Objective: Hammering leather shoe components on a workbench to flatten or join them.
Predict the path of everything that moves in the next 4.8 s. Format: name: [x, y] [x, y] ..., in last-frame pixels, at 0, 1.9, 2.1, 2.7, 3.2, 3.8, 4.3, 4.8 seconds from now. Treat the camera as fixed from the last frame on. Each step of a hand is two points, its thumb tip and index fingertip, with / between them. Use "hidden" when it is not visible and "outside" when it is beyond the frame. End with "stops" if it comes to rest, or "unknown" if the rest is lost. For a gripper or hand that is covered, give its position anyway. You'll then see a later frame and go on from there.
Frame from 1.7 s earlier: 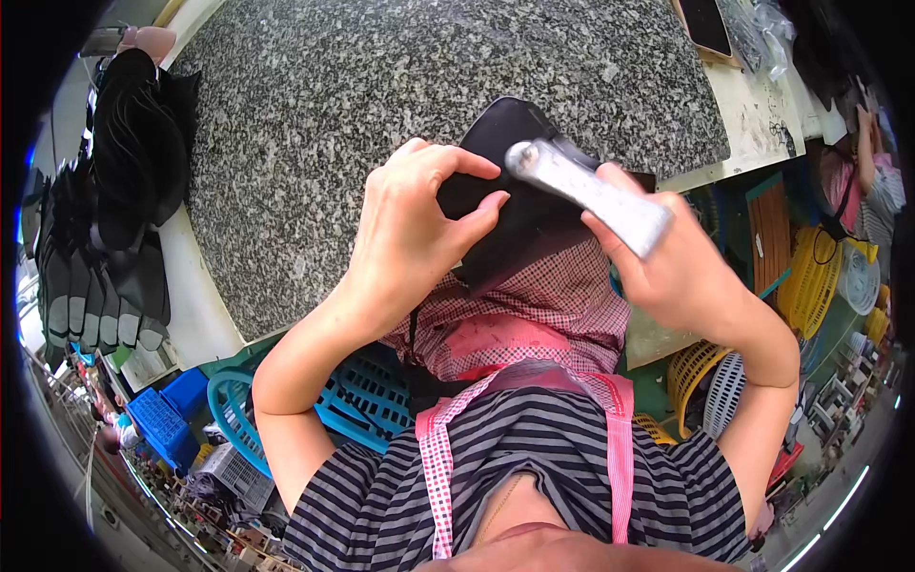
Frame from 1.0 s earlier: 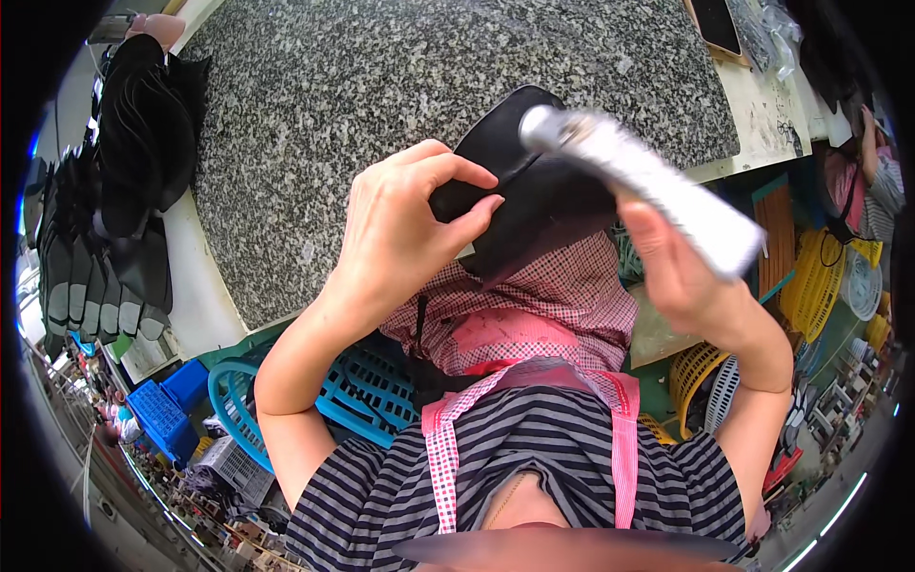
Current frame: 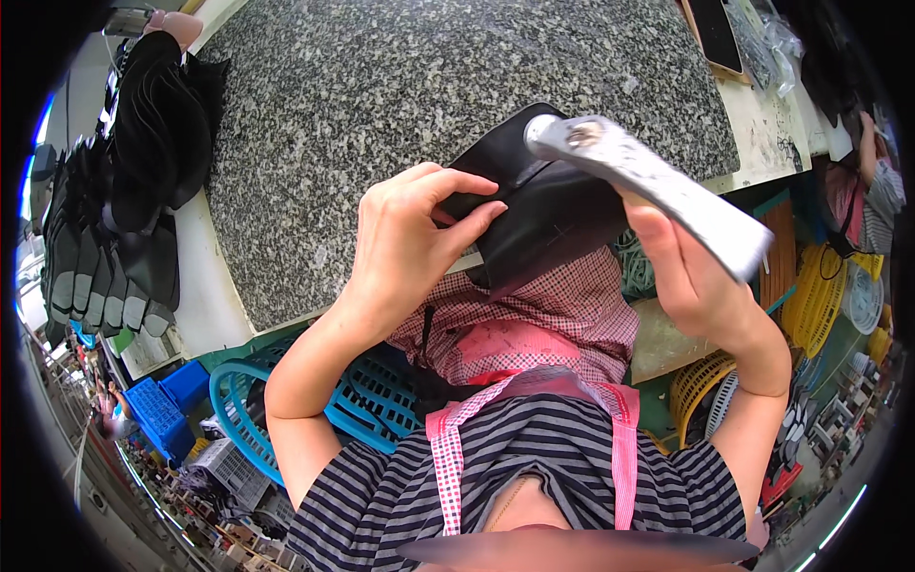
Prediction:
steel hammer with wooden handle: [640, 186] [620, 171] [622, 173] [634, 152] [601, 192] [606, 257] [613, 242] [606, 180]
black leather shoe upper: [536, 203] [562, 184] [567, 183] [557, 184] [578, 181] [582, 180] [578, 177] [571, 186]
left hand: [488, 207]/[485, 182] [496, 184]/[495, 165] [502, 188]/[501, 160] [498, 183]/[497, 158] [509, 182]/[497, 156] [503, 178]/[492, 156] [492, 172]/[481, 151] [487, 171]/[477, 147]
right hand: [641, 228]/[618, 198] [615, 196]/[605, 175] [615, 194]/[606, 174] [628, 181]/[616, 161] [604, 220]/[601, 205] [606, 270]/[613, 255] [608, 270]/[608, 237] [615, 222]/[613, 183]

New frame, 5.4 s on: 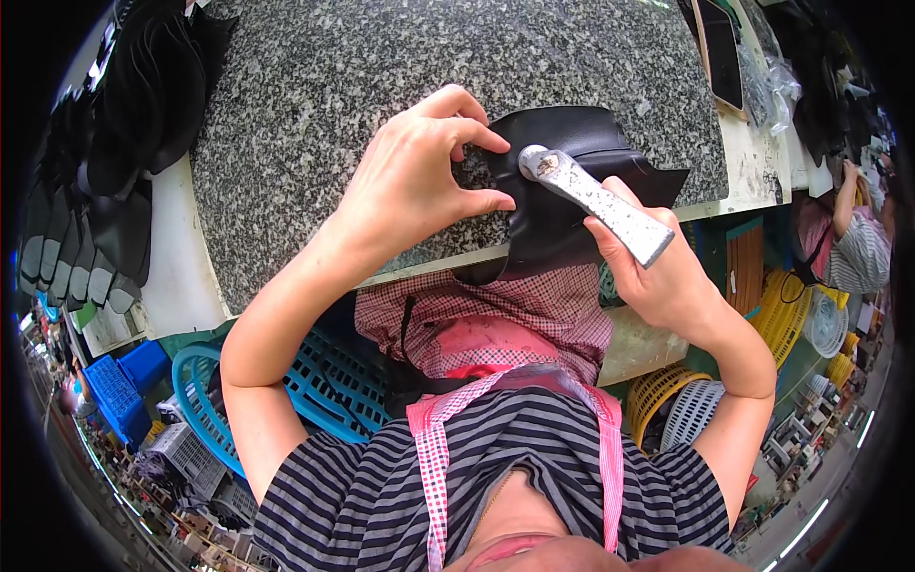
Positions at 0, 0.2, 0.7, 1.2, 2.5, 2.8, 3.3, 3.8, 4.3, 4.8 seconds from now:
steel hammer with wooden handle: [595, 203] [657, 185] [585, 189] [599, 178] [695, 394] [667, 467] [635, 200] [662, 139] [661, 136] [663, 147]
black leather shoe upper: [572, 186] [574, 184] [584, 180] [584, 181] [224, 384] [312, 416] hidden hidden hidden hidden
thick stack of black leather uppers: [164, 79] [164, 79] [164, 79] [164, 79] [164, 79] [164, 79] [153, 87] [160, 79] [199, 61] outside
left hand: [500, 202]/[499, 148] [506, 203]/[500, 145] [509, 196]/[504, 134] [518, 198]/[517, 127] [228, 438]/[223, 414] [281, 442]/[251, 453] [227, 52]/[124, 57] [154, 111]/[141, 51] [171, 80]/[159, 27] outside
right hand: [589, 227]/[582, 196] [643, 231]/[632, 207] [600, 223]/[604, 208] [596, 209]/[590, 197] [803, 422]/[796, 400] [707, 528]/[759, 425] [575, 222]/[609, 189] [646, 123]/[647, 116] [644, 119]/[649, 118] [651, 117]/[654, 113]

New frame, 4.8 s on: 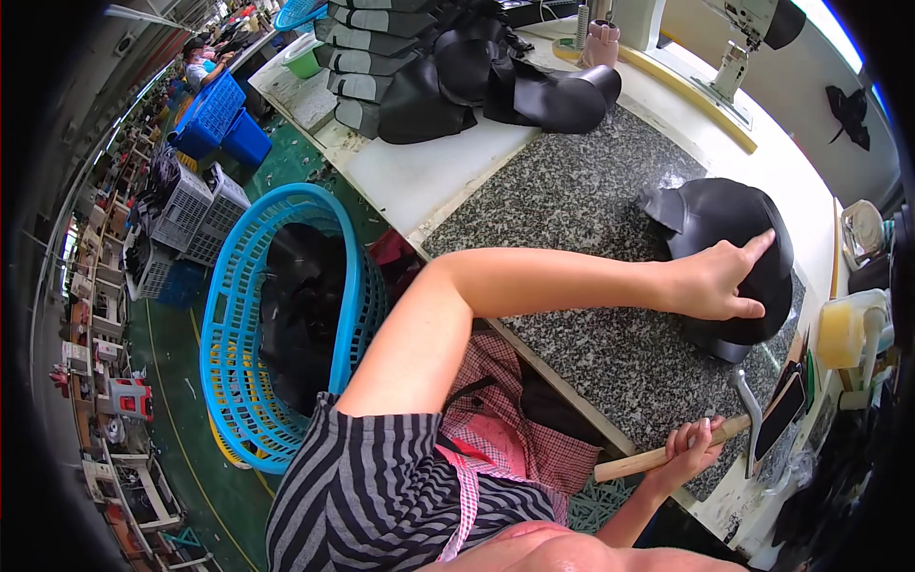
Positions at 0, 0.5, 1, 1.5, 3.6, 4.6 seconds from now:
steel hammer with wooden handle: [701, 440] [699, 441] [701, 440] [698, 440] [661, 249] [654, 469]
thick stack of black leather uppers: [726, 257] [692, 263] stops
small stack of black leather uppers: [440, 89] [440, 89] [444, 82] [449, 82] [628, 246] [624, 235]
curled bundle of black leather pieces: [558, 97] [558, 97] [558, 97] [558, 97] [646, 114] [633, 120]
left hand: [750, 304]/[758, 232] [504, 123]/[504, 69] [472, 122]/[506, 86] [479, 84]/[504, 77] [676, 35]/outside [627, 388]/[663, 375]
right hand: [710, 419]/[713, 420] [707, 420]/[708, 423] [706, 421]/[708, 422] [705, 419]/[708, 420] [656, 242]/[664, 229] [643, 476]/[647, 481]

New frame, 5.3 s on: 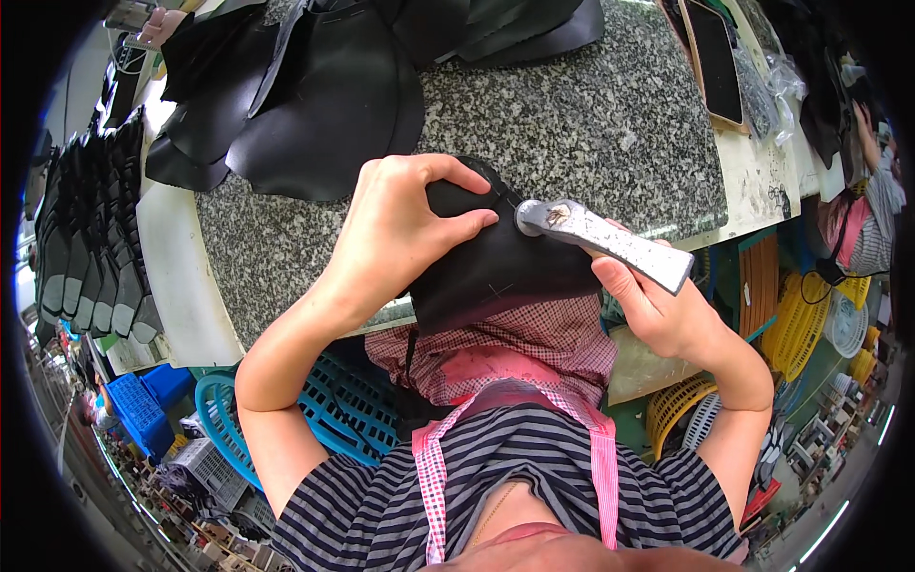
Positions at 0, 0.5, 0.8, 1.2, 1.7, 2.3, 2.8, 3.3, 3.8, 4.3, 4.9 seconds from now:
steel hammer with wooden handle: [603, 242] [603, 213] [562, 227] [584, 214] [580, 228] [573, 219] [566, 232] [536, 257] [540, 253] [550, 250] [529, 259]
black leather shoe upper: [497, 255] [503, 256] [491, 256] [504, 255] [495, 258] [489, 258] [479, 260] [480, 266] [474, 264] stops
left hand: [484, 218]/[475, 188] [487, 218]/[475, 189] [478, 222]/[469, 184] [465, 238]/[455, 205] [461, 239]/[448, 218] [448, 258]/[438, 242] [434, 274]/[426, 260] [430, 278]/[435, 262] [429, 267]/[425, 248] [431, 266]/[422, 245] [418, 268]/[417, 251]
right hand: [594, 265]/[594, 258] [610, 235]/[604, 230] [572, 241]/[581, 231] [591, 236]/[588, 233] [561, 258]/[571, 240] [556, 256]/[561, 253] [548, 268]/[555, 261] [548, 287]/[543, 279] [541, 280]/[528, 263] [554, 282]/[536, 242] [518, 289]/[508, 246]

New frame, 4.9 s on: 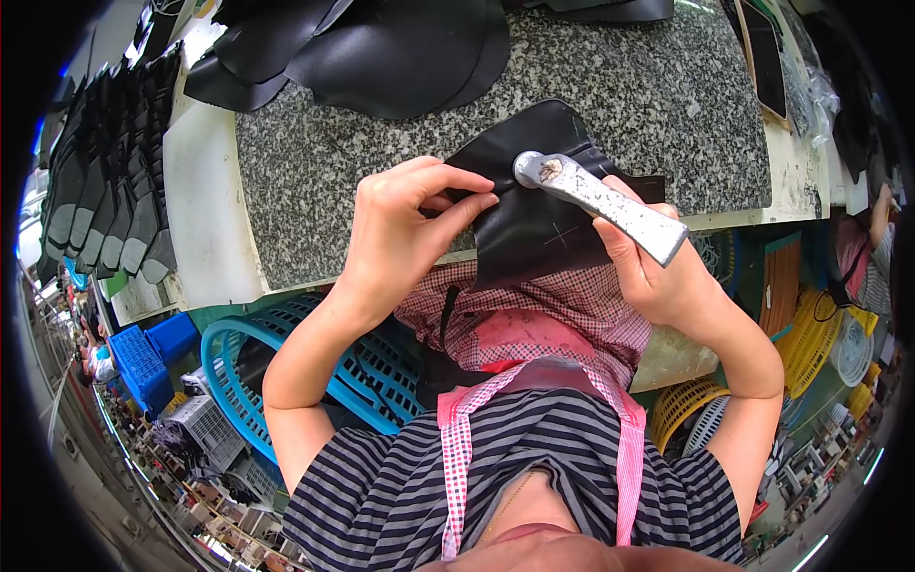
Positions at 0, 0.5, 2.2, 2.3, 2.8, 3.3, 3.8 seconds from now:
steel hammer with wooden handle: [600, 202] [605, 178] [683, 193] [650, 195] [652, 239] [651, 234] [640, 188]
black leather shoe upper: [540, 200] [537, 203] [628, 179] [630, 175] [632, 174] [630, 174] [624, 179]
left hand: [481, 203]/[484, 183] [483, 200]/[483, 182] [563, 180]/[553, 157] [566, 180]/[554, 157] [557, 177]/[549, 156] [553, 178]/[550, 151] [553, 179]/[544, 149]
right hand: [589, 228]/[578, 188] [610, 223]/[605, 193] [668, 207]/[675, 194] [666, 209]/[673, 197] [645, 263]/[644, 214] [650, 254]/[649, 234] [647, 223]/[659, 201]

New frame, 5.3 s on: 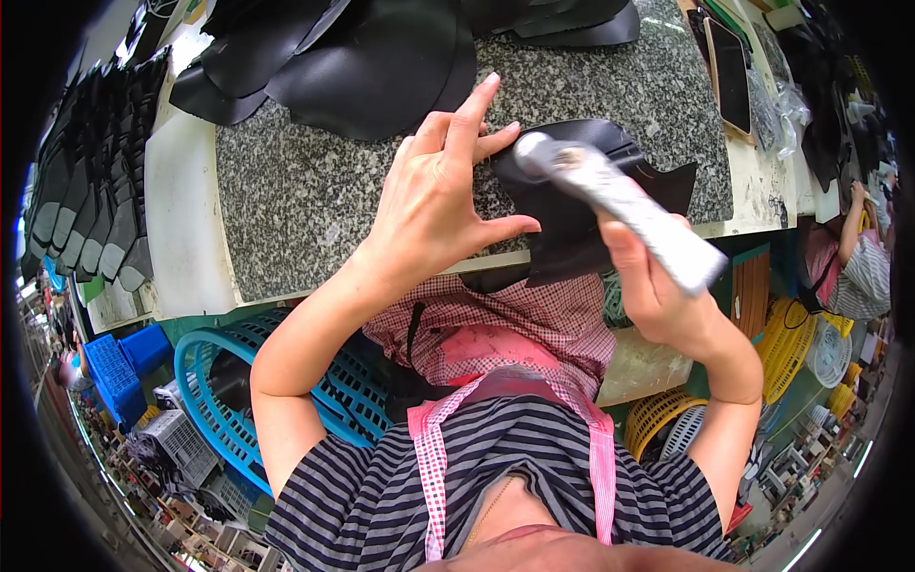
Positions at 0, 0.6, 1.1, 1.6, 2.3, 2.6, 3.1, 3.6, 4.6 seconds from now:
steel hammer with wooden handle: [618, 203] [685, 191] [664, 199] [632, 197] [571, 85] outside outside outside [353, 46]
black leather shoe upper: [583, 200] [584, 212] [551, 235] [518, 248] [299, 451] hidden hidden hidden hidden
black leather shoe upper: hidden hidden hidden hidden [329, 64] [379, 46] [278, 128] [288, 126] [214, 165]
left hand: [523, 221]/[493, 73] [560, 193]/[531, 87] [537, 171]/[552, 196] [485, 220]/[506, 229] [195, 362]/[164, 354] [366, 19]/outside [203, 54]/[201, 45] [222, 77]/[206, 71] [161, 89]/[145, 92]
right hand: [610, 237]/[592, 205] [631, 195]/[647, 188] [616, 200]/[625, 195] [583, 197]/[595, 195] [548, 70]/[550, 100] outside outside/[462, 2] [397, 3]/[445, 20] [322, 106]/[342, 45]

